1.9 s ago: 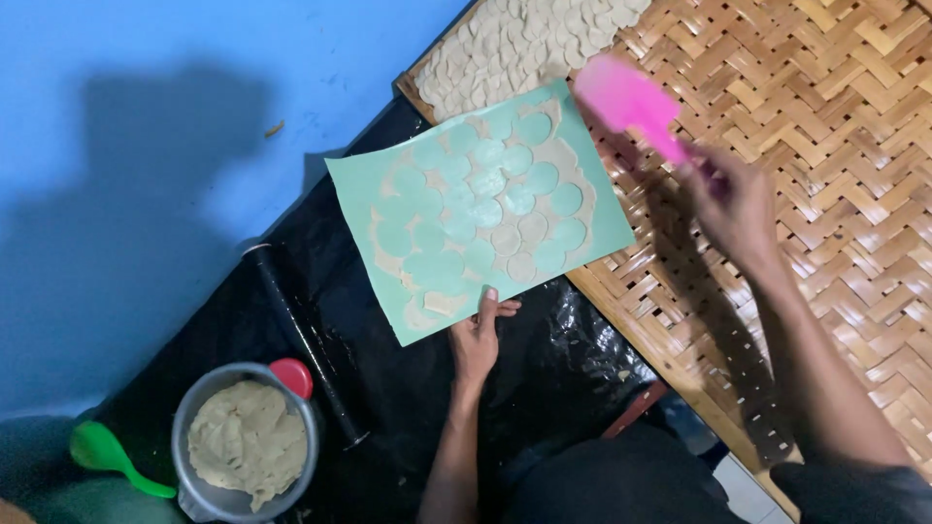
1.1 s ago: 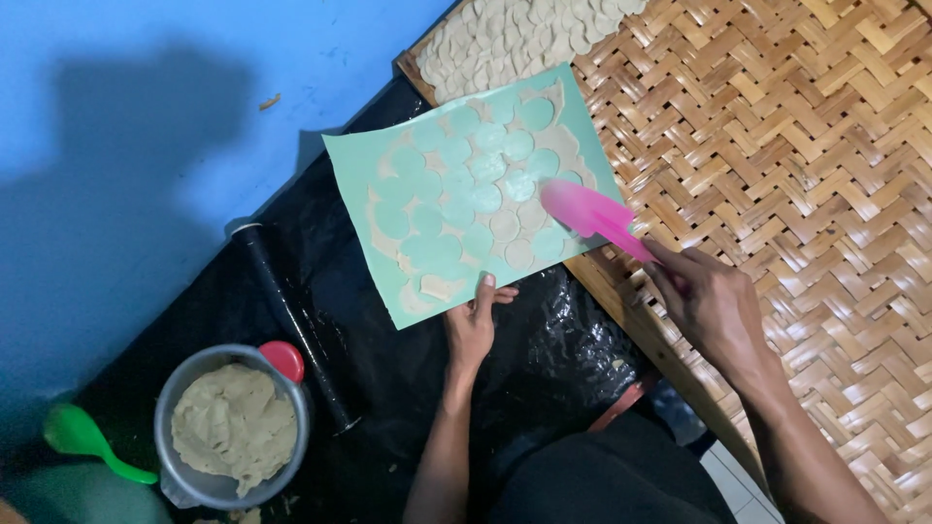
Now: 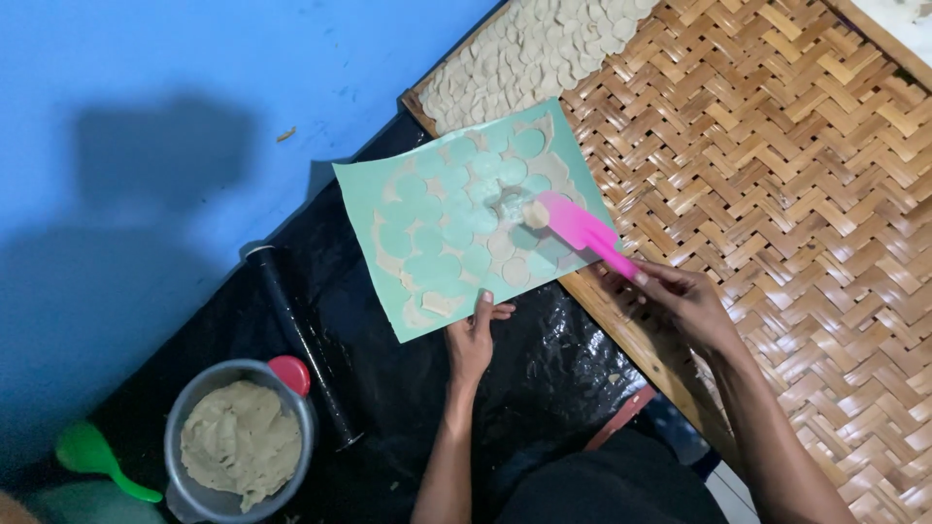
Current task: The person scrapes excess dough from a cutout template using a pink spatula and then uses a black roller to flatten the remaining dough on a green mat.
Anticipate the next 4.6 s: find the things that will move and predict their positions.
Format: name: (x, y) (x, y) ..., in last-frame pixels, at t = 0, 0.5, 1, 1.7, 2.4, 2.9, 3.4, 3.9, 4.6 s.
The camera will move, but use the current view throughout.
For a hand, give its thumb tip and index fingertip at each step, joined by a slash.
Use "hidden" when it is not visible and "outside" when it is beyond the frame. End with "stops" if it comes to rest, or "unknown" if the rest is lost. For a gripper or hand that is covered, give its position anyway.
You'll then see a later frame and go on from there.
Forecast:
pink spatula: (594, 240) (738, 75) (772, 6) (646, 129) (572, 248) (564, 253) (650, 149) outside (745, 30)
round dough cutout: (536, 214) (701, 25) hidden hidden hidden hidden hidden hidden hidden
round dough cutout: (499, 245) (501, 244) (503, 246) (501, 241) (498, 242) (499, 240) (591, 114) hidden hidden
right hand: (641, 286)/(633, 270) (749, 131)/(755, 114) (778, 37)/(786, 14) (684, 177)/(683, 155) (618, 286)/(610, 264) (616, 290)/(605, 269) (684, 206)/(681, 190) (770, 37)/(770, 19) (758, 77)/(764, 47)

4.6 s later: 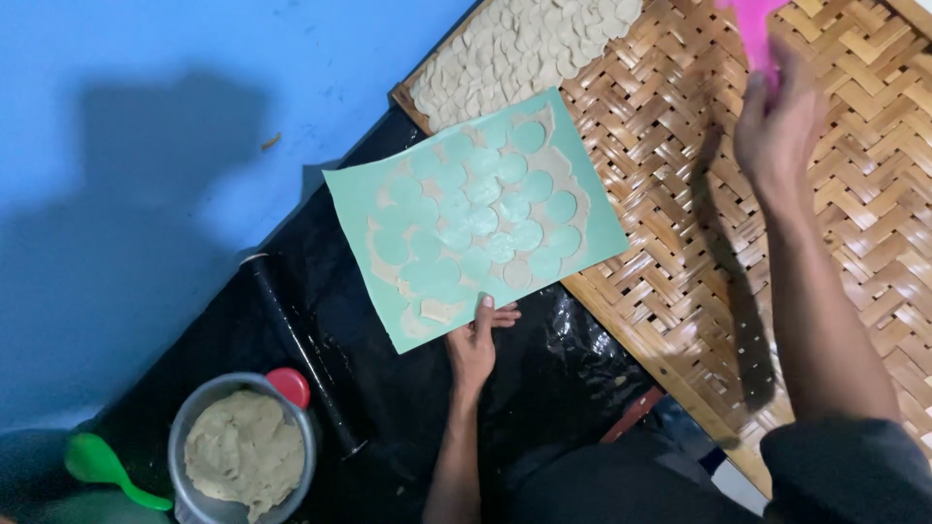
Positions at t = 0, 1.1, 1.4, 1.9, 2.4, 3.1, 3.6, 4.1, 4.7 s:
pink spatula: (754, 26) (589, 247) (599, 264) (557, 277) (604, 245) (625, 220) (593, 273) (589, 265) (786, 12)
round dough cutout: (517, 274) (513, 270) (513, 269) (513, 268) (513, 269) (514, 270) (514, 272) (522, 255) hidden
right hand: (768, 76)/(775, 45) (645, 296)/(634, 267) (654, 308)/(651, 283) (617, 316)/(602, 289) (656, 290)/(650, 269) (668, 271)/(667, 249) (645, 306)/(643, 284) (647, 302)/(637, 287) (796, 61)/(798, 45)

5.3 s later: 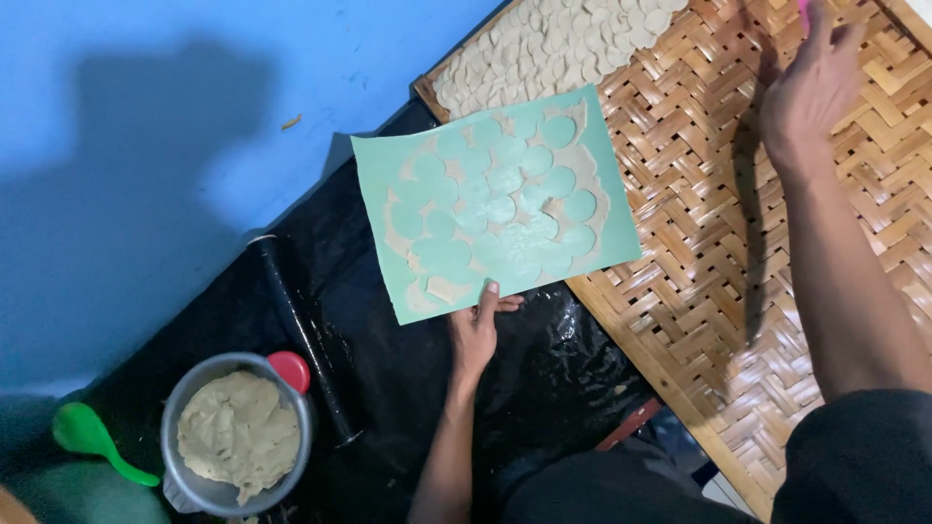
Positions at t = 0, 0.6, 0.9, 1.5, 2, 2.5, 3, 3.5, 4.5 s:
pink spatula: (804, 12) (622, 185) (559, 245) (548, 256) (493, 245) (495, 265) (432, 332) (414, 302) (390, 267)
green mat: (497, 204) (438, 278) (402, 265) (391, 268) (384, 265) (369, 257) (357, 258) stops
leftover dough scraps: (497, 207) (442, 277) (410, 263) (397, 269) (385, 271) (387, 273) (399, 322) (373, 326) (385, 298)
left hand: (493, 283)/(503, 279) (354, 304)/(367, 302) (341, 327)/(303, 323) (365, 402)/(367, 386) (352, 406)/(352, 386) (349, 392)/(347, 372) (348, 392)/(344, 372) (352, 398)/(350, 377) (359, 399)/(352, 378)
right hand: (774, 53)/(809, 15) (645, 245)/(648, 223) (600, 295)/(601, 280) (592, 303)/(583, 274) (543, 284)/(524, 254) (547, 308)/(526, 277) (480, 379)/(460, 345) (488, 339)/(446, 315) (442, 299)/(440, 293)

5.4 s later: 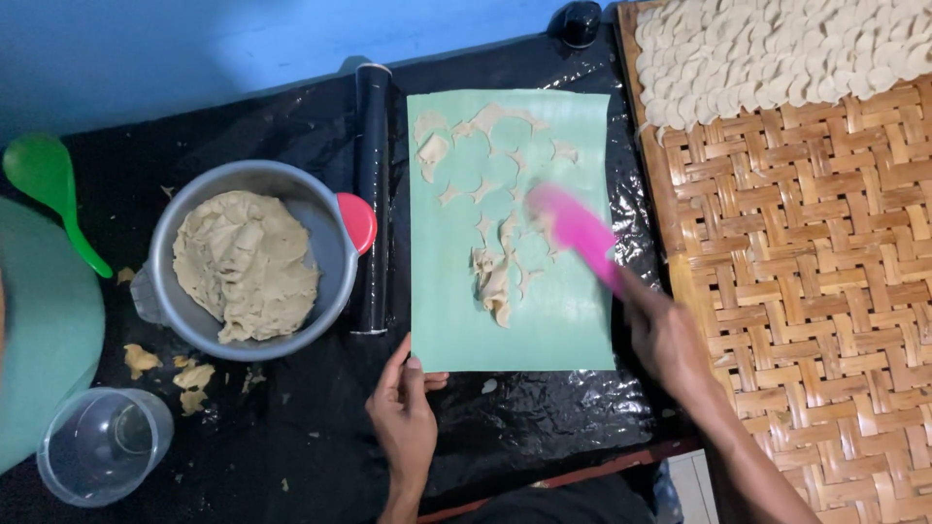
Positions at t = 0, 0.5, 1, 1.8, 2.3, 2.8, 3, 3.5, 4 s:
pink spatula: (587, 240) (598, 180) (625, 168) (523, 194) (485, 114) (520, 213) (548, 259) (526, 186) (497, 171)
right hand: (637, 307)/(623, 268) (642, 247)/(629, 205) (669, 236)/(658, 195) (594, 219)/(558, 188) (552, 148)/(520, 113) (609, 218)/(550, 200) (688, 276)/(593, 253) (588, 221)/(567, 192) (557, 192)/(540, 170)

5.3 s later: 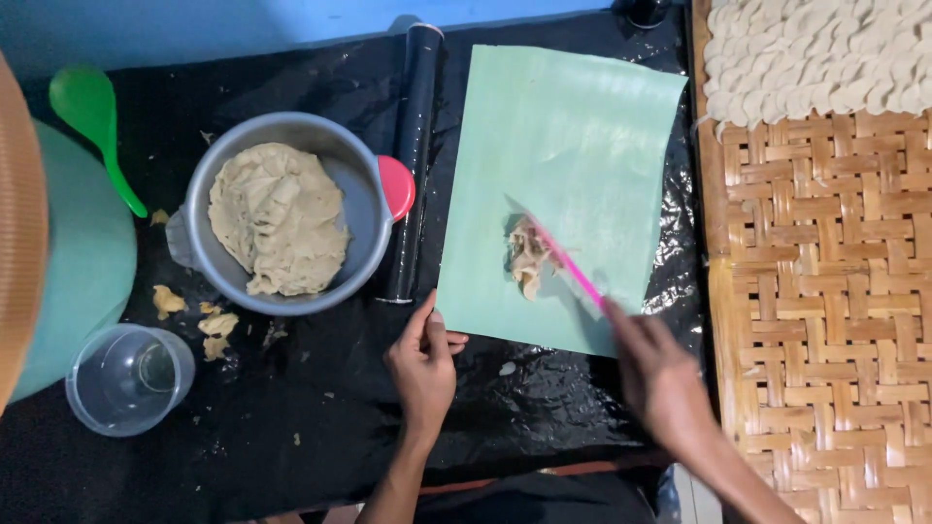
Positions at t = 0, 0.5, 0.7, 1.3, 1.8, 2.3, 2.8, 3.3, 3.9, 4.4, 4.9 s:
pink spatula: (565, 262) (630, 279) (613, 295) (568, 285) (558, 272) (600, 233) (603, 251) (604, 181) (711, 148) (708, 161) (708, 161)
black roller: (411, 163) (411, 163) (411, 163) (411, 163) (411, 163) (411, 163) (411, 163) (409, 161) (480, 233) (514, 272) (526, 242)
left hand: (438, 313)/(439, 290) (437, 317)/(439, 292) (436, 315)/(438, 290) (440, 318)/(440, 294) (444, 319)/(444, 293) (443, 323)/(443, 298) (450, 329)/(449, 308) (448, 261)/(398, 231) (451, 345)/(416, 302) (493, 296)/(484, 242) (505, 192)/(475, 139)
right hand: (635, 348)/(612, 301) (663, 365)/(668, 318) (646, 376)/(653, 340) (628, 376)/(620, 326) (616, 327)/(611, 337) (648, 296)/(645, 292) (668, 318)/(659, 284) (653, 252)/(655, 243) (744, 233)/(764, 210) (574, 249)/(579, 218) (577, 153)/(597, 106)

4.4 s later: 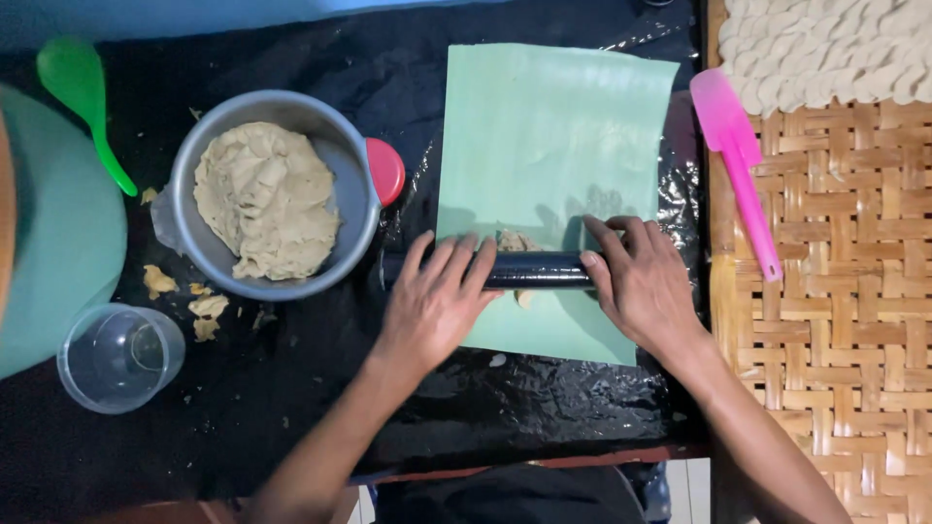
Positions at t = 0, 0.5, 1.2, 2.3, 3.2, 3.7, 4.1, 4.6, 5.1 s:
black roller: (521, 271) (536, 226) (530, 243) (545, 309) (533, 292) (528, 233) (532, 262) (539, 316) (533, 257)
left hand: (499, 299)/(492, 244) (517, 190)/(488, 130) (504, 270)/(501, 220) (478, 356)/(494, 304) (495, 320)/(488, 265) (511, 171)/(464, 111) (512, 252)/(475, 191) (486, 338)/(497, 298) (498, 285)/(486, 231)
right hand: (586, 255)/(594, 221) (598, 152)/(623, 101) (580, 258)/(619, 201) (583, 367)/(610, 315) (575, 303)/(589, 249) (570, 150)/(602, 98) (576, 218)/(605, 167) (575, 349)/(598, 298) (567, 279)/(587, 226)

